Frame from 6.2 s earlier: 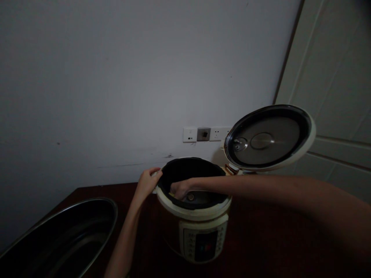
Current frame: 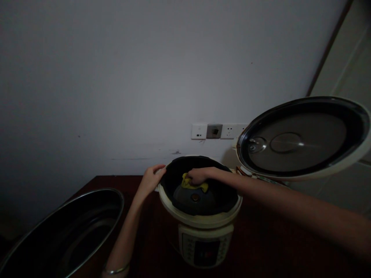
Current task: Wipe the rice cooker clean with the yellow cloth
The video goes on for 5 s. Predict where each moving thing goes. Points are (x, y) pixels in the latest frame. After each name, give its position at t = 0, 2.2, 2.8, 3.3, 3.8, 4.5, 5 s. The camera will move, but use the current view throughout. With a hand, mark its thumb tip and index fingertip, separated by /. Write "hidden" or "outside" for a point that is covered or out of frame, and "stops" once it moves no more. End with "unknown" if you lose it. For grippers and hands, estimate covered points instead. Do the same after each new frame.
yellow cloth with dark backing: (191, 183) (180, 196) (183, 178) (185, 168) (221, 196) (171, 182) (187, 200)
left hand: (166, 169)/(168, 167) (167, 169)/(168, 168) (166, 169)/(168, 168) (166, 169)/(168, 168) (166, 169)/(168, 167) (164, 168)/(169, 168) (180, 183)/(186, 185)
right hand: (194, 185)/(191, 186) (184, 202)/(185, 204) unknown

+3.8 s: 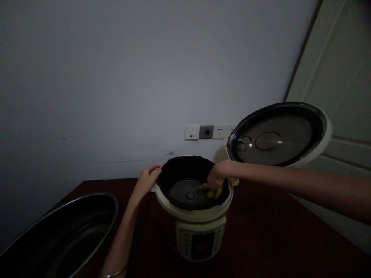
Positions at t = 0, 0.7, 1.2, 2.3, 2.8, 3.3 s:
yellow cloth with dark backing: (214, 192) (168, 182) (184, 197) hidden (183, 167) (175, 169)
left hand: (162, 169)/(163, 168) (160, 168)/(163, 168) (177, 181)/(182, 183) (182, 196)/(172, 205) (179, 175)/(179, 176) (170, 181)/(165, 181)
right hand: (202, 194)/(214, 192) (172, 159)/(164, 182) (175, 176)/(180, 198) (217, 218)/(206, 215) stops

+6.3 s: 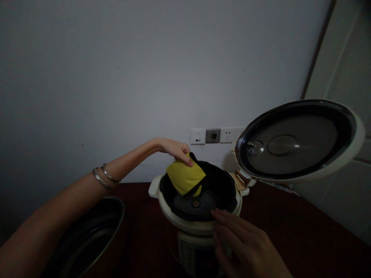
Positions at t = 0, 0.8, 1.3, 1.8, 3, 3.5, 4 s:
yellow cloth with dark backing: (185, 177) (199, 174) (189, 178) (200, 205) (182, 183) (213, 205) hidden
left hand: (192, 170)/(189, 172) (196, 163)/(198, 159) (176, 169)/(177, 165) (179, 175)/(180, 170) (173, 173)/(175, 168) (174, 173)/(171, 169) (166, 169)/(168, 166)
right hand: (223, 234)/(210, 230) (202, 174)/(197, 164) (199, 181)/(190, 176) (216, 202)/(203, 210) (192, 181)/(182, 185) (213, 202)/(210, 201) unknown

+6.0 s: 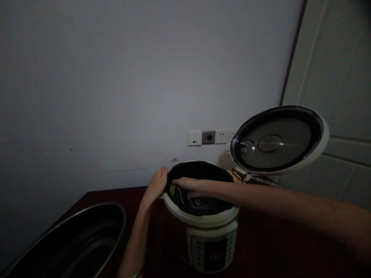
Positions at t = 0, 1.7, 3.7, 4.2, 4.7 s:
yellow cloth with dark backing: (176, 192) (202, 167) (213, 176) (214, 196) (180, 197)
left hand: (167, 167)/(171, 168) (175, 173)/(176, 173) (171, 173)/(169, 171) (170, 173)/(170, 172) (168, 171)/(170, 172)
right hand: (173, 184)/(171, 189) (208, 178)/(207, 177) (217, 185)/(217, 185) (209, 196)/(208, 195) (179, 204)/(178, 204)

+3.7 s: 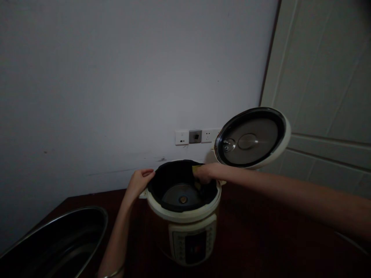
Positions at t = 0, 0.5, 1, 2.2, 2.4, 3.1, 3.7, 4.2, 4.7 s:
yellow cloth with dark backing: (197, 175) (199, 193) (164, 197) (180, 178) (178, 172) (175, 204) (163, 200) (167, 177) (171, 165)
left hand: (156, 173)/(155, 172) (156, 173)/(155, 172) (153, 172)/(156, 173) (180, 173)/(182, 170) (179, 174)/(180, 172) (186, 202)/(184, 205) (178, 216)/(180, 220) (162, 187)/(163, 187) (161, 180)/(161, 182)
right hand: (201, 182)/(200, 182) (194, 194)/(193, 192) (164, 203)/(163, 204) (182, 162)/(181, 162) (201, 166)/(198, 160) (216, 190)/(208, 198) (214, 194)/(209, 199) (214, 196)/(208, 199) (213, 197)/(207, 200)

